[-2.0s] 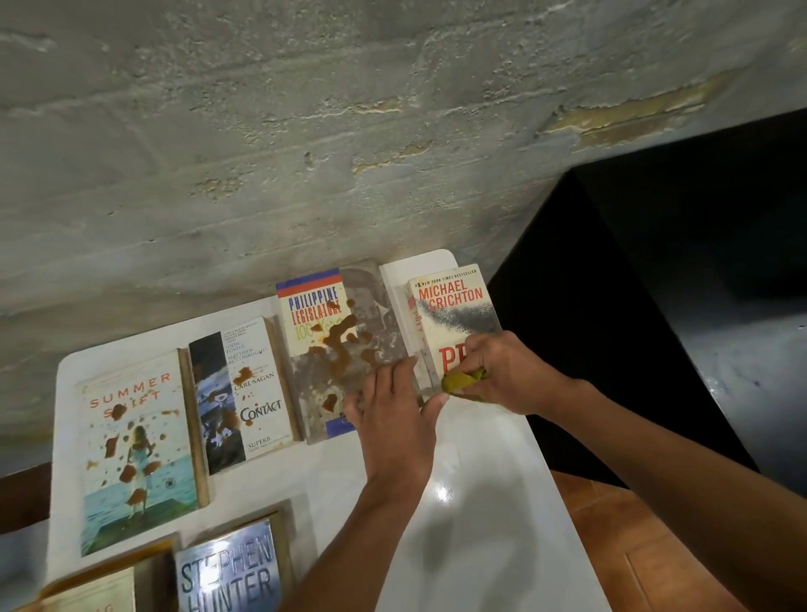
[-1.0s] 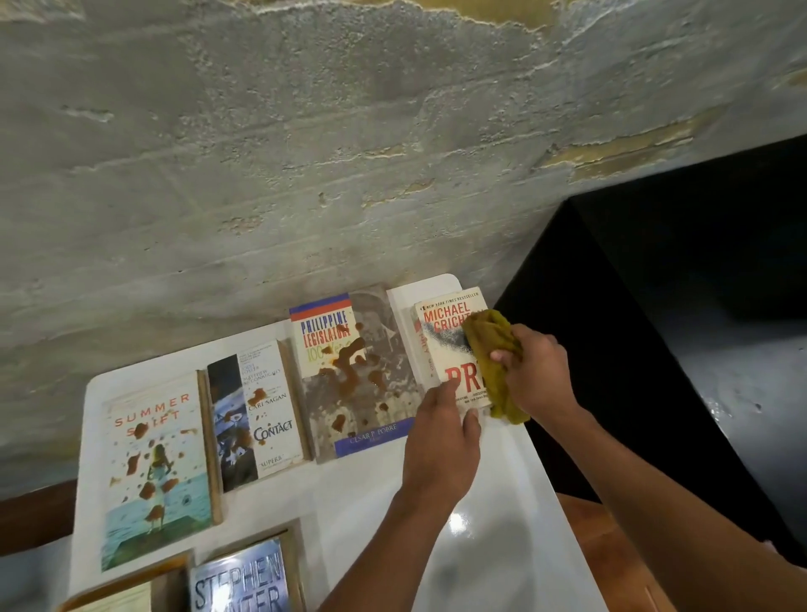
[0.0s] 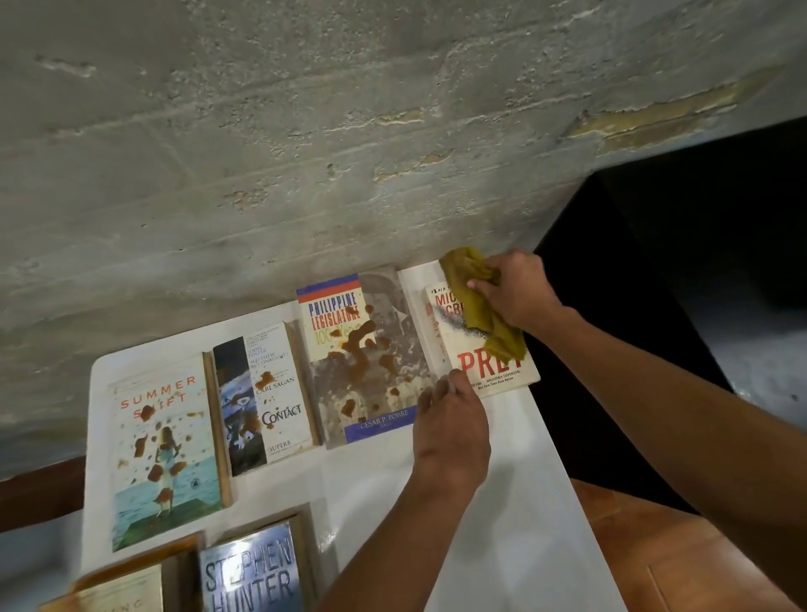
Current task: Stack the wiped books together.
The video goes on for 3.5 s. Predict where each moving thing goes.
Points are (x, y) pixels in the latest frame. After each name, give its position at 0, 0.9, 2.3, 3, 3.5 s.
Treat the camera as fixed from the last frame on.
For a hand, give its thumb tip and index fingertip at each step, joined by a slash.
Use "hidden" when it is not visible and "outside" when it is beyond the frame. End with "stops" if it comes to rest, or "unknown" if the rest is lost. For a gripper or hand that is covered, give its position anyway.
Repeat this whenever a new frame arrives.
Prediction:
Michael Crichton Prey paperback: (480, 338) (467, 338) (521, 440) outside outside
yellow-green cloth: (480, 304) (463, 316) (527, 425) (482, 501) (176, 606)
left hand: (480, 425)/(462, 370) (484, 405)/(462, 365) (449, 389)/(477, 368) (395, 517)/(423, 449) outside/(223, 528)
right hand: (469, 282)/(481, 282) (447, 292)/(465, 268) (522, 384)/(526, 355) (458, 524)/(475, 457) outside/(203, 548)

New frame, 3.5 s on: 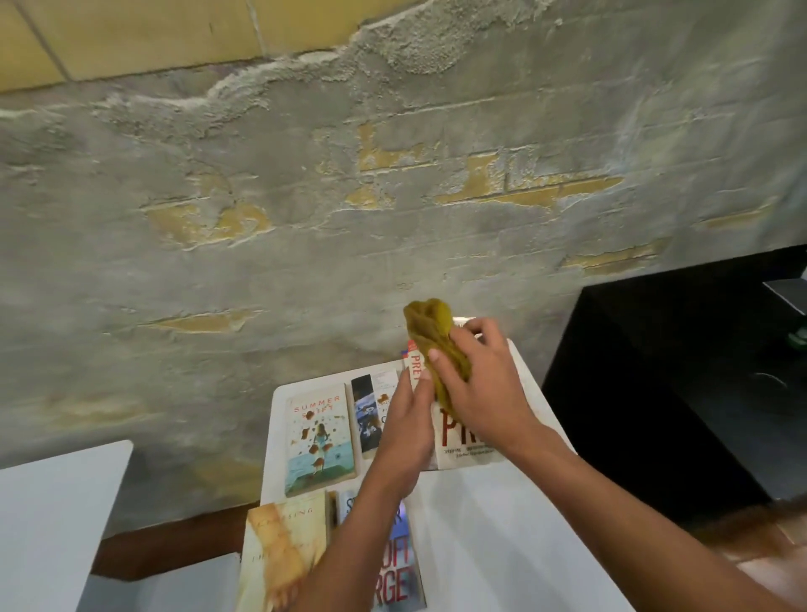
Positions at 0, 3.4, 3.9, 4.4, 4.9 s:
Michael Crichton Prey paperback: (454, 401) (471, 383) (457, 372) (457, 360) (466, 362)
yellow-green cloth: (438, 348) (472, 365) (485, 376) (518, 366) (521, 353)
left hand: (428, 363)/(438, 349) (450, 342)/(472, 370) (458, 346)/(461, 351) (436, 333)/(445, 334) (441, 336)/(448, 330)
right hand: (436, 346)/(440, 342) (462, 373)/(474, 374) (476, 382)/(484, 376) (509, 346)/(517, 357) (516, 318)/(516, 330)

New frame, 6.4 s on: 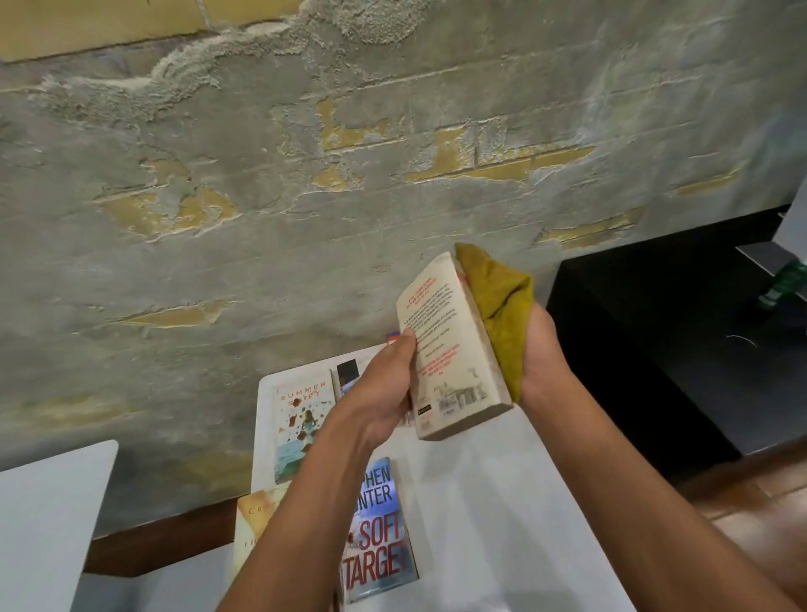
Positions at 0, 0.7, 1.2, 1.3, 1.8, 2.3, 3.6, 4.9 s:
Michael Crichton Prey paperback: (451, 346) (394, 349) (382, 351) (394, 351) (401, 347) (378, 352) (364, 336) (359, 314)
yellow-green cloth: (501, 313) (405, 313) (392, 355) (415, 344) (414, 329) (405, 364) (388, 331) (397, 329)
left hand: (408, 329)/(438, 336) (362, 304)/(413, 296) (366, 308)/(407, 310) (377, 305)/(418, 307) (377, 305)/(433, 302) (356, 317)/(407, 314) (331, 301)/(385, 289) (337, 308)/(353, 310)
right hand: (481, 268)/(453, 290) (401, 306)/(410, 287) (387, 336)/(401, 307) (402, 313)/(414, 302) (383, 316)/(415, 279) (376, 371)/(411, 311) (370, 334)/(398, 289) (368, 344)/(418, 313)

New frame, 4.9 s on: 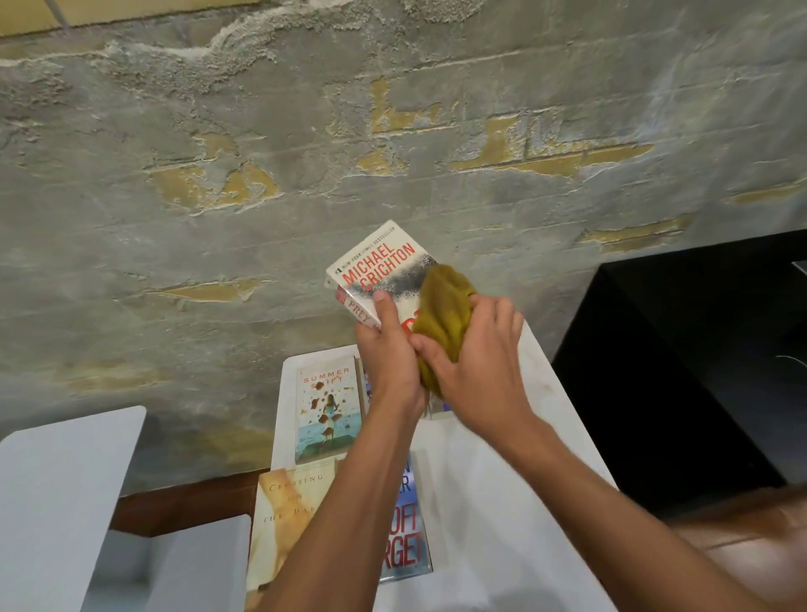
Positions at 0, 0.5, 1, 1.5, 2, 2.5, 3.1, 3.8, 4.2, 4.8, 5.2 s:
Michael Crichton Prey paperback: (401, 300) (412, 312) (409, 364) (388, 496) (394, 503) (392, 504) (394, 506) (393, 502) (393, 501) (392, 494) (388, 514)
yellow-green cloth: (443, 318) (470, 321) (494, 353) (500, 395) (524, 409) (539, 425) (526, 438) (521, 443) (519, 446) (536, 462) (565, 446)
left hand: (381, 292)/(395, 296) (388, 308)/(402, 313) (381, 351)/(390, 354) (365, 473)/(365, 488) (370, 481)/(372, 509) (372, 484)/(349, 473) (374, 488)/(358, 501) (418, 488)/(350, 487) (442, 511)/(352, 474) (444, 505)/(346, 468) (444, 474)/(386, 425)
right hand: (413, 331)/(464, 304) (440, 325)/(484, 313) (488, 314)/(512, 317) (509, 350)/(512, 358) (527, 364)/(537, 370) (539, 379)/(554, 383) (517, 395)/(530, 396) (513, 398)/(530, 397) (510, 402)/(527, 399) (524, 422)/(542, 419) (555, 436)/(571, 422)

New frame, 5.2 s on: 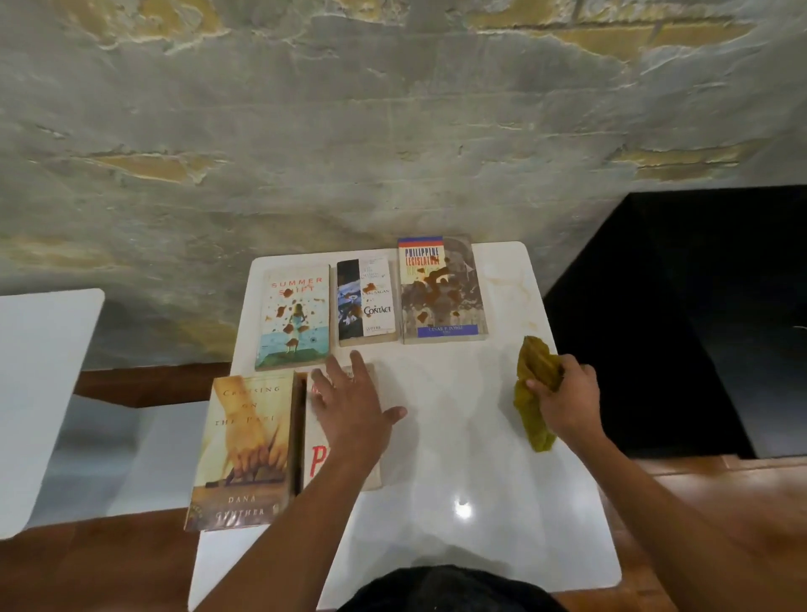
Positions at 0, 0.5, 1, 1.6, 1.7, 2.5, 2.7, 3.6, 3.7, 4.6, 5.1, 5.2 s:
yellow-green cloth: (536, 390) (532, 364) (527, 306) (504, 283) (503, 277) (531, 324) (526, 329) (486, 344) (487, 344) (464, 327) stops
left hand: (405, 404)/(350, 348) (459, 412)/(420, 350) (458, 430)/(421, 354) (460, 430)/(423, 354) (461, 428)/(423, 352) (460, 430)/(420, 354) (461, 435)/(420, 359) (399, 328)/(389, 348) (396, 334)/(386, 356) (387, 348)/(380, 344) (392, 345)/(375, 316) (392, 346)/(375, 316)
right hand: (528, 379)/(548, 367) (525, 344)/(537, 338) (533, 277)/(532, 278) (495, 266)/(509, 257) (493, 262)/(507, 250) (528, 322)/(528, 306) (528, 298)/(509, 300) (479, 308)/(477, 318) (471, 312)/(469, 319) (456, 319)/(464, 320) stops

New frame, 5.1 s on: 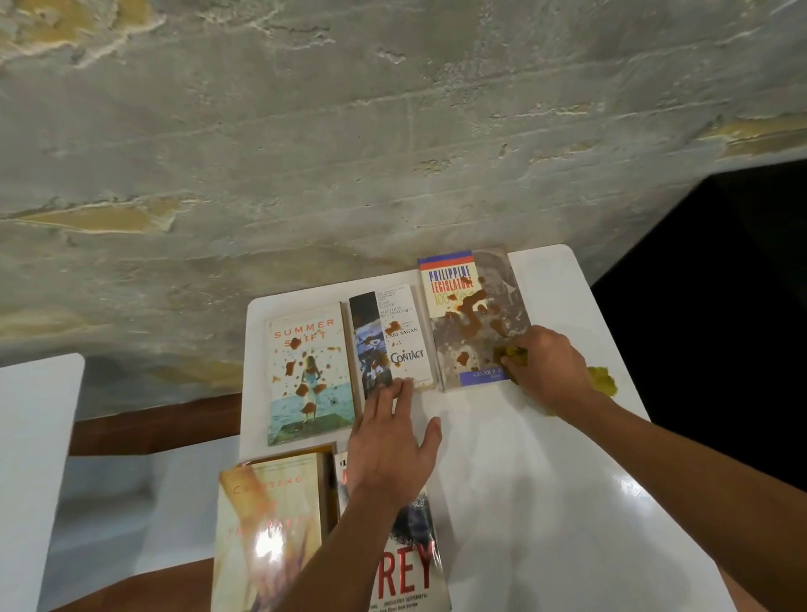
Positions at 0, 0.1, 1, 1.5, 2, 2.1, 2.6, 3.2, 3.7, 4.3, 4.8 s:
yellow-green cloth: (514, 361) (514, 364) (498, 367) (482, 377) (482, 354) (472, 368) (466, 365) (475, 373) (537, 352) (516, 349) (533, 342)
right hand: (503, 352)/(517, 353) (505, 357)/(520, 356) (484, 362)/(493, 363) (471, 375)/(479, 376) (472, 351)/(482, 356) (462, 366)/(471, 369) (459, 363)/(468, 367) (466, 371)/(477, 372) (503, 325)/(517, 317) (500, 361)/(514, 334) (493, 320)/(507, 310)

